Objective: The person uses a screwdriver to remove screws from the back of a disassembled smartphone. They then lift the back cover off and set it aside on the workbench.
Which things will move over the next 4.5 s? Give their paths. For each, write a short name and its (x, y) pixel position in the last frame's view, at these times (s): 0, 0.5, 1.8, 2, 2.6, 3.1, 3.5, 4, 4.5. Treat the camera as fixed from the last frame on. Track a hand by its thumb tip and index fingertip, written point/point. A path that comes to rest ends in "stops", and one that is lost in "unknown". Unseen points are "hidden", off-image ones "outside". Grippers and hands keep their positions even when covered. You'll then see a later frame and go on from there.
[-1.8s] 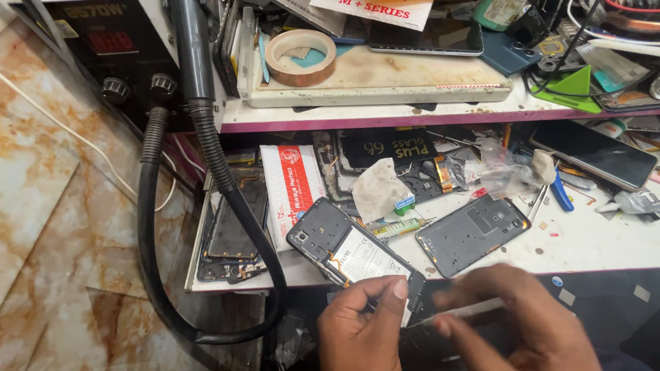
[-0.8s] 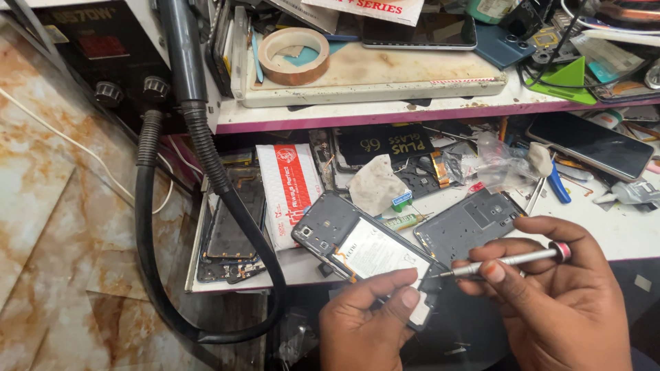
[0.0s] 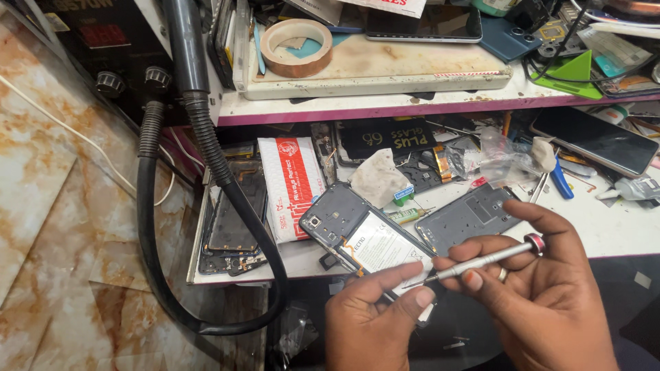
silver precision screwdriver with red cap: (478, 263) (497, 262) (483, 266) (480, 267) (477, 269) (534, 236) (505, 235) (504, 236) (510, 248)
left hand: (428, 295)/(418, 267) (408, 267)/(405, 252) (415, 309)/(406, 258) (416, 306)/(405, 256) (411, 307)/(401, 257) (413, 307)/(401, 255) (409, 308)/(400, 255) (411, 303)/(403, 259) (429, 304)/(417, 265)
right hand: (478, 271)/(513, 207) (484, 273)/(535, 217) (471, 266)/(488, 244) (466, 271)/(485, 243) (464, 278)/(474, 240) (517, 239)/(530, 212) (501, 235)/(513, 212) (499, 234)/(509, 210) (526, 241)/(521, 211)

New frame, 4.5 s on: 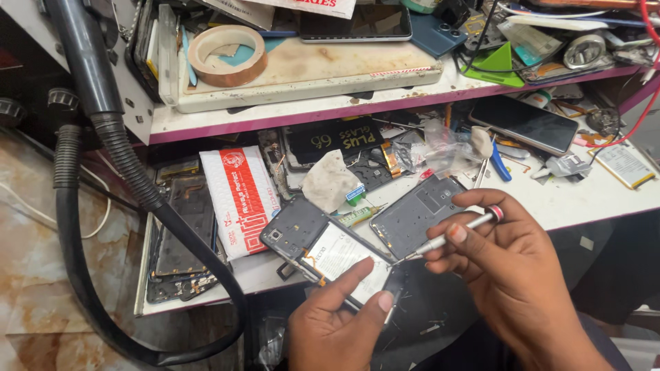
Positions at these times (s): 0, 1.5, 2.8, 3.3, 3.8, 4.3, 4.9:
silver precision screwdriver with red cap: (449, 236) (437, 243) (437, 246) (461, 240) (439, 250) stops
left hand: (383, 300)/(370, 262) (382, 288)/(377, 274) (377, 289)/(372, 274) (373, 285)/(366, 270) (373, 287)/(367, 270) (363, 283)/(360, 268) (362, 281)/(362, 271)
right hand: (461, 228)/(456, 199) (444, 230)/(444, 207) (444, 256)/(452, 201) (459, 250)/(491, 194) (438, 268)/(445, 208) (433, 256)/(442, 234) (430, 258)/(442, 231)

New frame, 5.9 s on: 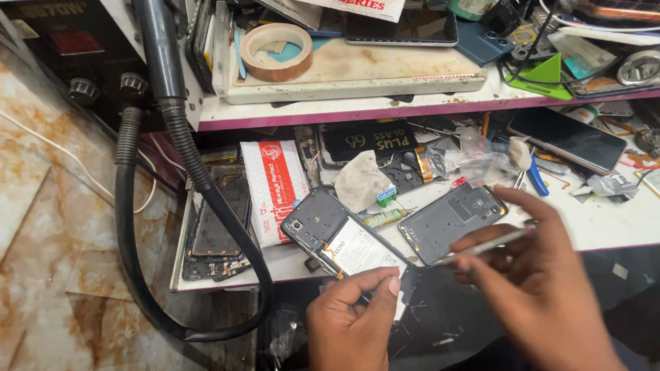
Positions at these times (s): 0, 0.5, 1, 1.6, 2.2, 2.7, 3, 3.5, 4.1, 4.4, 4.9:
opened smartphone with white battery: (348, 245) (358, 244) (357, 244) (351, 242) (347, 245) (332, 255) (345, 249) stops
silver precision screwdriver with red cap: (481, 247) (484, 253) (478, 258) (493, 267) (454, 278) (451, 279) (451, 276) (451, 272) (502, 222) (494, 220) (508, 203)
left hand: (395, 283)/(391, 267) (410, 295)/(403, 274) (408, 293)/(402, 274) (390, 274)/(390, 258) (384, 284)/(382, 263) (367, 292)/(362, 273) (383, 291)/(376, 265) (384, 287)/(378, 253) (383, 293)/(377, 256) (385, 294)/(379, 255) (386, 294)/(382, 258)
right hand: (469, 260)/(501, 192) (478, 259)/(508, 196) (462, 267)/(498, 206) (471, 281)/(526, 207) (447, 299)/(459, 234) (440, 285)/(453, 264) (448, 287)/(456, 265) (447, 284)/(454, 257) (504, 221)/(513, 207) (496, 221)/(504, 210) (508, 202)/(515, 194)

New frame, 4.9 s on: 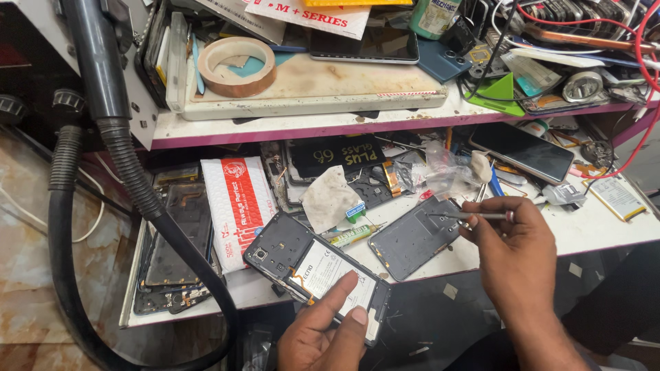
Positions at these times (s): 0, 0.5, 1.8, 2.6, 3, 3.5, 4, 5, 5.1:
opened smartphone with white battery: (317, 271) (317, 269) (319, 268) (327, 262) (332, 264) (389, 294) (408, 303) stops
silver precision screwdriver with red cap: (472, 215) (475, 216) (473, 257) (449, 277) (463, 268) (496, 273) (505, 259) (490, 252) (489, 251)
left hand: (357, 315)/(353, 276) (357, 310)/(354, 274) (373, 306)/(359, 275) (381, 310)/(372, 297) (384, 314)/(378, 299) (419, 351)/(416, 335) (437, 366)/(430, 357) (431, 369)/(426, 359) (432, 370)/(428, 362)
right hand: (473, 215)/(479, 207) (475, 217)/(483, 205) (476, 261)/(492, 229) (450, 274)/(467, 242) (467, 277)/(494, 214) (478, 271)/(540, 228) (493, 257)/(553, 231) (482, 255)/(529, 220) (481, 254)/(529, 221)

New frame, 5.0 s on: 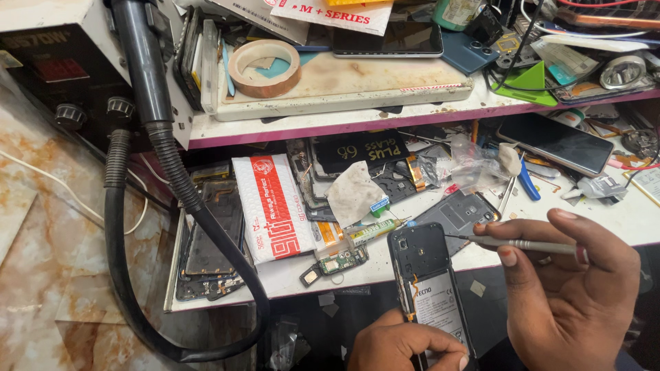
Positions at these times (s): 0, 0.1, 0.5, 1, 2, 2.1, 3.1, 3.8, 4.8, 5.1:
opened smartphone with white battery: (430, 296) (431, 297) (435, 304) (435, 304) (425, 285) (400, 273) (373, 264) (353, 259) (341, 263) (343, 265)
silver precision screwdriver with red cap: (519, 244) (518, 243) (517, 240) (521, 237) (552, 238) (555, 252) (485, 267) (494, 277) (458, 279) (461, 276)
left hand: (458, 361)/(452, 352) (459, 363)/(455, 354) outside/(457, 361) outside/(454, 362) (451, 349)/(446, 332) (439, 333)/(432, 313) (419, 313)/(412, 297) (387, 306)/(383, 265) (376, 308)/(373, 268) (376, 313)/(374, 278)
right hand: (510, 247)/(560, 211) (509, 246)/(560, 213) (514, 237)/(541, 219) (515, 237)/(541, 220) (532, 242)/(604, 191) (542, 254)/(612, 194) (469, 285)/(519, 215) (475, 287)/(532, 223) (447, 281)/(456, 265) (449, 282)/(459, 258)

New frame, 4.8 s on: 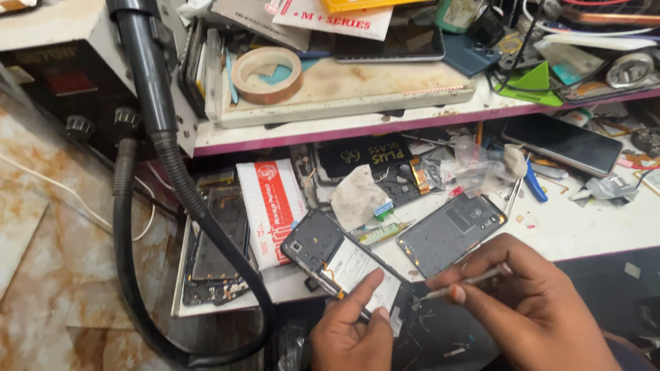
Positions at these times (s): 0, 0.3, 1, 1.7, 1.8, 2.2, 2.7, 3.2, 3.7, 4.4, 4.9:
opened smartphone with white battery: (345, 268) (348, 269) (346, 269) (346, 270) (351, 269) (357, 271) (354, 275) (353, 274) (370, 266) (365, 262) (362, 261)
silver precision screwdriver with red cap: (464, 283) (467, 281) (463, 284) (531, 229) (506, 236) (479, 241) (509, 225) (506, 229) (483, 259) (473, 266) (475, 264)
left hand: (381, 313)/(378, 272) (381, 319)/(379, 283) (384, 315)/(382, 275) (380, 319)/(375, 279) (384, 316)/(381, 276) (389, 315)/(387, 277) (387, 318)/(383, 283) (386, 312)/(377, 286) (418, 307)/(407, 283) (409, 304)/(406, 294) (408, 304)/(402, 288)
right hand: (452, 285)/(462, 269) (455, 287)/(465, 262) (448, 298)/(456, 260) (517, 232)/(543, 195) (500, 241)/(516, 208) (472, 245)/(481, 214) (500, 230)/(515, 203) (503, 231)/(520, 201) (491, 256)/(496, 217) (480, 265)/(484, 222) (478, 268)/(485, 220)

